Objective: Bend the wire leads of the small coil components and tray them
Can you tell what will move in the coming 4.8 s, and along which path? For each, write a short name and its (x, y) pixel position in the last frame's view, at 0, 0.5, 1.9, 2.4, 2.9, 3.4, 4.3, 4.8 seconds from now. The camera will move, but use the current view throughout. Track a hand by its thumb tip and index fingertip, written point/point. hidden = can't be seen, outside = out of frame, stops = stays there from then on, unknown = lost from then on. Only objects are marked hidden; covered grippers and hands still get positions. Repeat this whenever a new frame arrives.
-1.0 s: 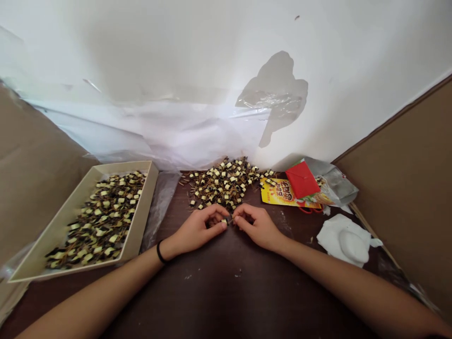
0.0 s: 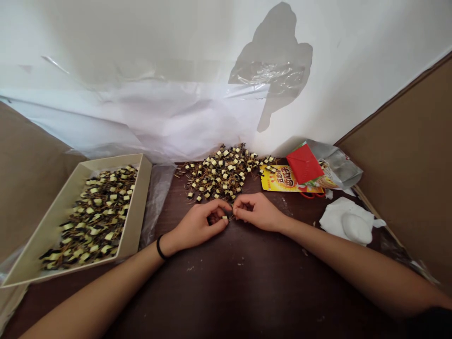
left hand: (226, 221)/(230, 214) (229, 220)/(232, 210) (227, 214)/(227, 201) (228, 216)/(228, 201) (228, 216)/(229, 203) (228, 216)/(229, 203) (227, 215)/(228, 203) (227, 218)/(228, 208)

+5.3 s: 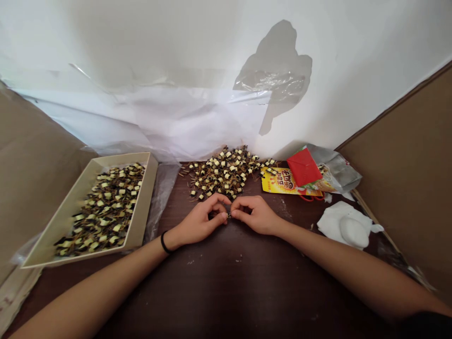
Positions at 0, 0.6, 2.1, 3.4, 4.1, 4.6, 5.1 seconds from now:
left hand: (229, 215)/(231, 207) (229, 215)/(229, 205) (230, 220)/(223, 216) (232, 223)/(226, 215) (231, 213)/(224, 180) stops
right hand: (232, 212)/(232, 218) (231, 216)/(234, 222) (231, 214)/(231, 220) (227, 216)/(231, 221) (231, 206)/(226, 197) (230, 214)/(225, 202) (227, 217)/(223, 206)

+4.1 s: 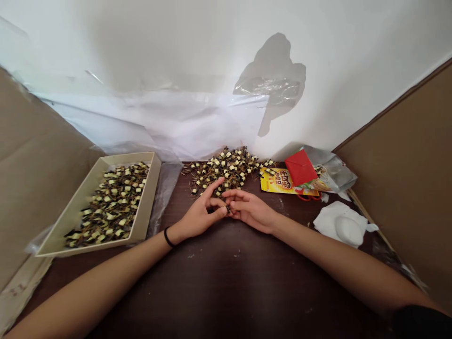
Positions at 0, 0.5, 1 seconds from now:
right hand: (229, 203)/(225, 195) (228, 210)/(224, 200) (225, 213)/(222, 204)

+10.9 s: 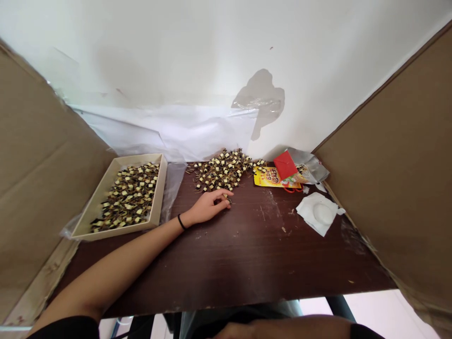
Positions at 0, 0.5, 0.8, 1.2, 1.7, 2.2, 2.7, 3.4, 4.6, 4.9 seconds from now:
small yellow coil component with wire leads: (226, 198) (226, 198) (226, 198) (227, 197) (228, 188) stops
left hand: (229, 202)/(233, 196) (229, 203)/(233, 197) (229, 202)/(234, 196) (228, 200)/(231, 191) (230, 187)/(228, 181) (230, 191)/(226, 180) (230, 195)/(229, 184) (225, 189)/(224, 183) stops

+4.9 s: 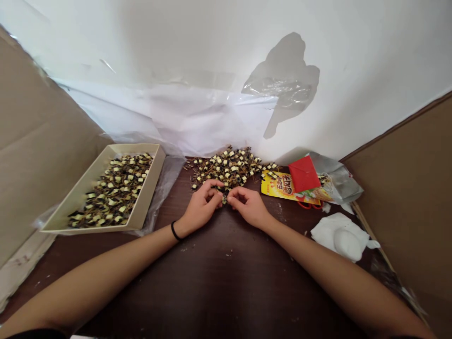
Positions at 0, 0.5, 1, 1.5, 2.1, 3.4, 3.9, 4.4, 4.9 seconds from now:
left hand: (223, 194)/(223, 187) (227, 197)/(226, 188) (227, 200)/(227, 191) (228, 198)/(226, 191) (229, 201)/(226, 191) (231, 202)/(230, 186) (230, 202)/(230, 187) (231, 203)/(231, 188) (228, 195)/(227, 182)

